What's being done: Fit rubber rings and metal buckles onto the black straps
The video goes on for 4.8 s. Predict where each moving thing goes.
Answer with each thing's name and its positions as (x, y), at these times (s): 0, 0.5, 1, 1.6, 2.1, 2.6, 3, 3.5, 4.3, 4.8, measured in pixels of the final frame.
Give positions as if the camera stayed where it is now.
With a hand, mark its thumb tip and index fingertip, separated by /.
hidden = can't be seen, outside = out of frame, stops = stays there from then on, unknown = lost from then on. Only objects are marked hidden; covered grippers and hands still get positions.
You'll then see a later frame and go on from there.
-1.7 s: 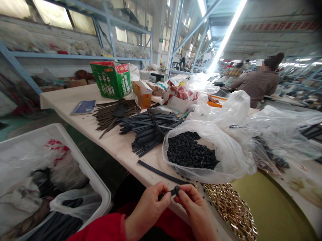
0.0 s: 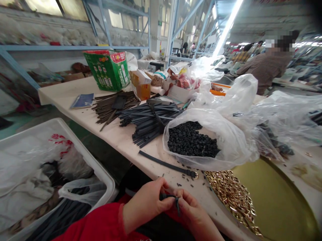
black strap with buckle: (170, 198) (168, 201) (174, 214) (176, 211) (177, 195) (172, 166) (169, 157) stops
black strap: hidden hidden hidden hidden hidden hidden hidden (158, 178) (158, 167) (160, 167)
left hand: (174, 201)/(170, 194) (168, 205)/(173, 203) (174, 218)/(180, 218) (175, 218)/(180, 213) (173, 200)/(180, 198) (172, 166)/(171, 165) (154, 139)/(153, 138) (154, 181)/(156, 180) (166, 157)/(168, 159) (167, 156)/(170, 162)
right hand: (181, 200)/(181, 203) (175, 196)/(177, 194) (176, 210)/(177, 215) (179, 208)/(173, 203) unknown

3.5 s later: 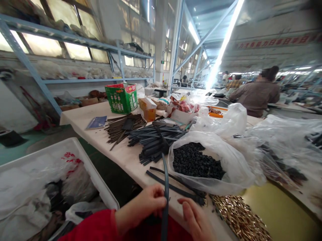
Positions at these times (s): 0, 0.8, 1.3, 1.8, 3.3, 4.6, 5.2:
black strap: (166, 197) (166, 186) (167, 187) (179, 185) (183, 227) (181, 220) (190, 211)
black rubber ring: hidden hidden hidden (195, 170) (184, 227) hidden hidden
left hand: (163, 201)/(164, 200) (173, 175)/(175, 179) (174, 175)/(177, 182) (182, 186)/(186, 189) (179, 229)/(176, 240) (175, 229)/(176, 207) (189, 216)/(189, 228)
right hand: (184, 205)/(180, 205) (200, 163)/(197, 158) (197, 166)/(195, 166) (196, 171)/(194, 168) (183, 229)/(178, 234) (185, 212)/(182, 210) (242, 208)/(237, 208)

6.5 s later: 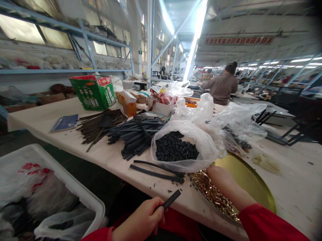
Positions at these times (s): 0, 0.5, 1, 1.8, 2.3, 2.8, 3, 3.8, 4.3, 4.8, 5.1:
black strap: (166, 204) (167, 183) (164, 189) (164, 196) (165, 200) (166, 201) (164, 201) (165, 181) (162, 183) (157, 173) (158, 181)
gold metal buckle: hidden (173, 184) (169, 190) (161, 199) (161, 200) (161, 200) (159, 200) hidden hidden hidden hidden
black rubber ring: hidden hidden hidden hidden hidden hidden hidden hidden hidden (164, 169) (164, 177)
left hand: (163, 209)/(166, 216) (172, 186)/(172, 188) (167, 193)/(166, 196) (164, 200)/(163, 208) (165, 205)/(158, 209) (164, 203)/(159, 208) (162, 203)/(158, 211) (164, 182)/(164, 187) (161, 185)/(161, 190) (161, 172)/(160, 179) (160, 181)/(161, 187)
right hand: (207, 172)/(204, 175) (171, 183)/(172, 185) (168, 193)/(168, 190) (166, 196)/(163, 196) (164, 201)/(163, 200) (166, 201)/(163, 202) (163, 203)/(162, 204) (181, 154)/(177, 155) (180, 154)/(176, 154) (167, 172)/(166, 167) (167, 177)/(167, 178)

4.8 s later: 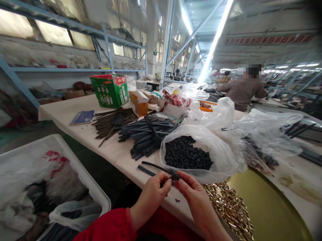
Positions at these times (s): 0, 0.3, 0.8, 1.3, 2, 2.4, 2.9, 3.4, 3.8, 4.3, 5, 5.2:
black strap: (168, 179) (168, 188) (169, 197) (165, 209) (168, 215) (171, 221) (174, 225) (176, 234) outside (173, 181) (163, 175) (163, 175)
gold metal buckle: hidden hidden (170, 196) (173, 207) (182, 210) (186, 216) (189, 226) (191, 233) outside hidden hidden hidden
black rubber ring: (175, 176) (174, 185) (174, 197) (173, 205) (171, 216) (172, 221) (174, 226) (176, 235) outside hidden hidden hidden
left hand: (172, 180)/(171, 186) (170, 189)/(171, 196) (171, 203)/(178, 196) (170, 209)/(165, 203) (171, 223)/(177, 214) (175, 232)/(179, 214) (177, 225)/(175, 225) (179, 234)/outside outside (170, 181)/(169, 182) (147, 143)/(149, 144) (149, 154)/(149, 157)
right hand: (179, 180)/(178, 174) (178, 186)/(178, 187) (177, 197)/(175, 194) (173, 213)/(173, 210) (173, 206)/(174, 211) (175, 214)/(178, 216) (176, 222)/(178, 228) (179, 229)/(178, 234) (179, 239)/(171, 231) (191, 185)/(189, 186) (185, 185)/(186, 178) (189, 187)/(189, 178)

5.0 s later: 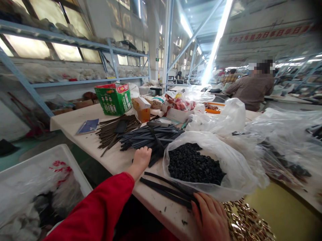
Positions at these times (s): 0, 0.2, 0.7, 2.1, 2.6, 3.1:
black strap: hidden (151, 166) (161, 219) (167, 211) (176, 213) (175, 219)
black rubber ring: hidden hidden hidden hidden (193, 206) (187, 214)
left hand: (149, 152)/(151, 154) (150, 166)/(151, 169) (170, 239)/outside (176, 199)/(181, 201) (177, 222)/(182, 220) (173, 227)/(179, 228)
right hand: (192, 204)/(194, 195) (197, 207)/(196, 196) outside (194, 175)/(194, 169) (195, 206)/(193, 200) (190, 211)/(187, 205)

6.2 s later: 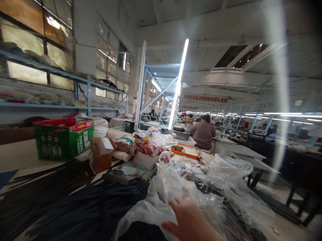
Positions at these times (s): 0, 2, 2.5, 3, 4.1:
white plastic bag: (181, 191) (185, 182) stops
right hand: (168, 220)/(169, 210) (171, 158)/(172, 158) (179, 161)/(180, 160) (184, 164)/(179, 162) outside

